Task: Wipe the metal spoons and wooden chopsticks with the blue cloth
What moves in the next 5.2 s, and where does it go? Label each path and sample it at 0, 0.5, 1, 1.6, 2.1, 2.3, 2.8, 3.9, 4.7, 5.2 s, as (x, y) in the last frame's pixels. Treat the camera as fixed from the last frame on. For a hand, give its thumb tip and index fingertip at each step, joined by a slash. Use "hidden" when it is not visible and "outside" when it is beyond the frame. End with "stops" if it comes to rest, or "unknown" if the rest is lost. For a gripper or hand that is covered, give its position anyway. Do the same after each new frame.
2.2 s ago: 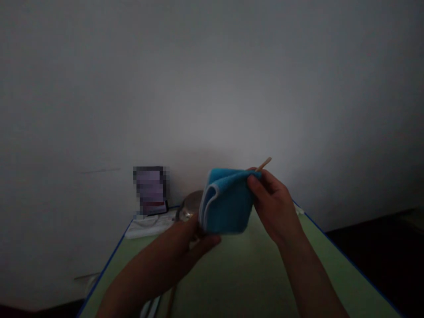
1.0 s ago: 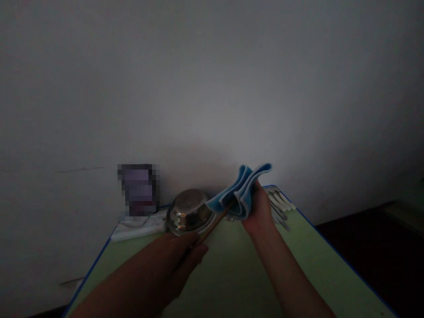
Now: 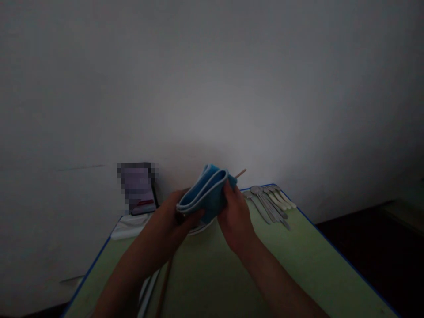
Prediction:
blue cloth: (208, 193) (211, 190) (224, 193) (218, 193) (212, 193) (211, 193) (222, 194) (212, 189) (222, 191) (224, 192)
wooden chopstick: (209, 199) (215, 198) (209, 219) (219, 223) (229, 191) (234, 183) (224, 222) (228, 190) (218, 213) (211, 221)
left hand: (202, 209)/(198, 201) (199, 207)/(192, 213) (198, 242)/(197, 253) (210, 244)/(198, 266) (210, 228)/(202, 248) (205, 225)/(203, 245) (216, 253)/(205, 275) (206, 214)/(204, 217) (208, 238)/(201, 259) (209, 240)/(206, 254)
right hand: (228, 180)/(218, 177) (235, 178)/(226, 174) (243, 177)/(232, 170) unknown

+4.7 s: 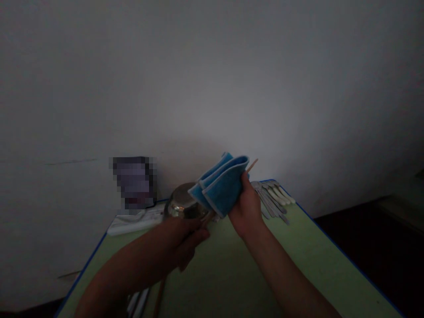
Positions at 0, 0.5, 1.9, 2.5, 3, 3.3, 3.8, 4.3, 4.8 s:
blue cloth: (221, 185) (223, 187) (222, 188) (222, 191) (239, 187) (252, 188) (248, 185) (249, 187) (250, 190)
wooden chopstick: (217, 207) (210, 215) (207, 222) (208, 227) (211, 223) (214, 213) (221, 217) (213, 225) (224, 240)
left hand: (207, 233)/(200, 253) (207, 235)/(205, 248) (203, 244)/(206, 240) (196, 247)/(206, 242) (201, 240)/(206, 245) (208, 228)/(212, 232) (210, 243)/(214, 247) (197, 254)/(208, 235) outside/(224, 295)
right hand: (242, 171)/(229, 168) (243, 170)/(233, 164) (241, 172)/(231, 167) (242, 173)/(231, 175) (244, 171)/(242, 179) (254, 169)/(251, 175) (251, 168)/(242, 173) unknown

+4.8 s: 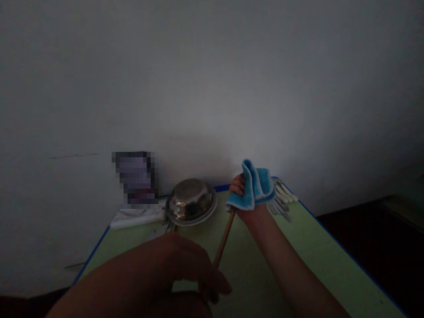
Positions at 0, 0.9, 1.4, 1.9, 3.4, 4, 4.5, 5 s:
blue cloth: (252, 186) (239, 194) (260, 182) (219, 209) (213, 217) (216, 206) (234, 191) (228, 180)
wooden chopstick: (225, 238) (220, 226) (209, 221) (234, 205) (226, 211) (224, 222) (225, 215) (217, 203)
left hand: outside/(225, 293) (215, 273)/(222, 276) (189, 246)/(200, 221) (186, 202)/(188, 204) (197, 222)/(196, 215) (197, 196)/(191, 196) (227, 241)/(221, 230) (213, 217)/(214, 230)
right hand: (254, 167)/(249, 178) (240, 175)/(233, 185) (259, 167)/(256, 173) (219, 177)/(221, 188) (204, 198)/(204, 191) (225, 170)/(217, 177) (256, 163)/(238, 168) (253, 163)/(239, 162)

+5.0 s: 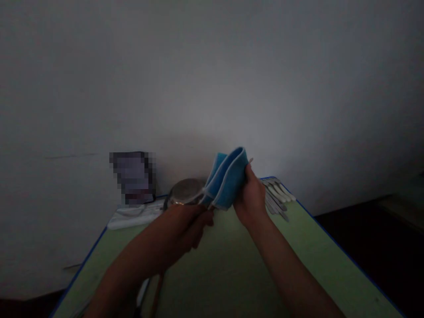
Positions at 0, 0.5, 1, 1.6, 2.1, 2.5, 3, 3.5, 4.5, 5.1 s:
blue cloth: (225, 179) (223, 179) (245, 186) (247, 183) (269, 180) (245, 184) (222, 189) (205, 183) (197, 227) (209, 189)
wooden chopstick: (214, 202) (211, 207) (214, 212) (213, 210) (231, 221) (223, 210) (214, 216) (208, 201) (190, 187) (227, 177)
left hand: (210, 217)/(211, 229) (205, 219)/(205, 232) (201, 227)/(203, 239) (203, 232)/(203, 238) (217, 269)/(212, 269) (212, 250)/(204, 269) (213, 228)/(204, 242) (200, 226)/(189, 243) (179, 214)/(182, 206) (195, 225)/(194, 235)
right hand: (250, 162)/(236, 162) (241, 162)/(230, 163) (247, 168)/(243, 175) (254, 162)/(246, 174) (277, 163)/(261, 173) (252, 163)/(240, 173) (231, 174)/(221, 175) (222, 173)/(213, 167) (191, 210)/(193, 207) (224, 170)/(220, 171)

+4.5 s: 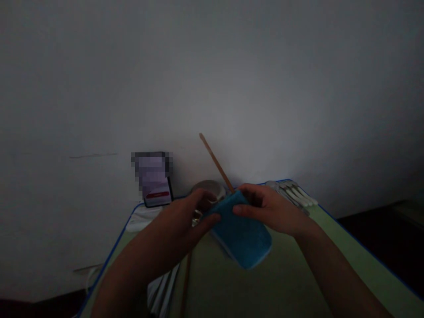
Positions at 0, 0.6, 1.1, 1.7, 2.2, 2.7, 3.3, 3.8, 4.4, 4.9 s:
blue cloth: (240, 229) (251, 188) (258, 177) (249, 188) (259, 204) (260, 191) (253, 201) (285, 177) (243, 184) (244, 189)
wooden chopstick: (229, 185) (270, 175) (273, 170) (263, 177) (263, 176) (251, 210) (246, 190) (240, 182) (242, 188) (238, 189)
left hand: (219, 214)/(218, 207) (242, 227)/(236, 237) (254, 209)/(228, 210) (240, 207)/(237, 201) (255, 213)/(245, 229) (251, 240)/(236, 265) (239, 202)/(235, 188) (236, 203)/(232, 202) (238, 205)/(235, 214) (235, 204)/(233, 211)
right hand: (235, 210)/(232, 207) (270, 167)/(260, 169) (270, 164)/(263, 166) (258, 171)/(250, 175) (262, 172)/(253, 183) (272, 169)/(264, 174) (259, 173)/(255, 186) (301, 160)/(295, 161) (264, 170)/(254, 173) (251, 175)/(242, 177)

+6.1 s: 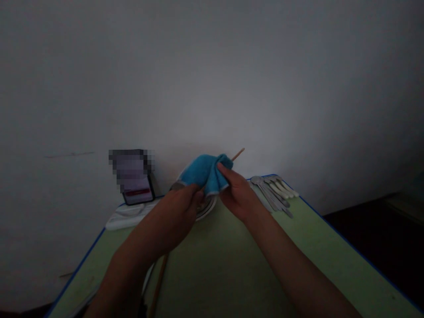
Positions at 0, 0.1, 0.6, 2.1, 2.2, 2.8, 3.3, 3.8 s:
blue cloth: (207, 173) (210, 171) (218, 168) (209, 179) (209, 180) (221, 183) (225, 182) (249, 168)
wooden chopstick: (211, 177) (213, 176) (208, 179) (208, 184) (208, 187) (212, 197) (212, 197) (217, 200)
left hand: (203, 194)/(202, 205) (204, 192)/(202, 204) (200, 194)/(201, 200) (202, 199)/(200, 211) (203, 200)/(201, 213) (209, 211)/(211, 222) (208, 210)/(205, 224) (201, 227)/(205, 234)
right hand: (218, 163)/(212, 163) (221, 161)/(216, 160) (241, 159)/(222, 155) (219, 170)/(215, 169) (220, 171)/(216, 170) (238, 169)/(229, 169) (241, 168)/(232, 169) (260, 157)/(254, 158)

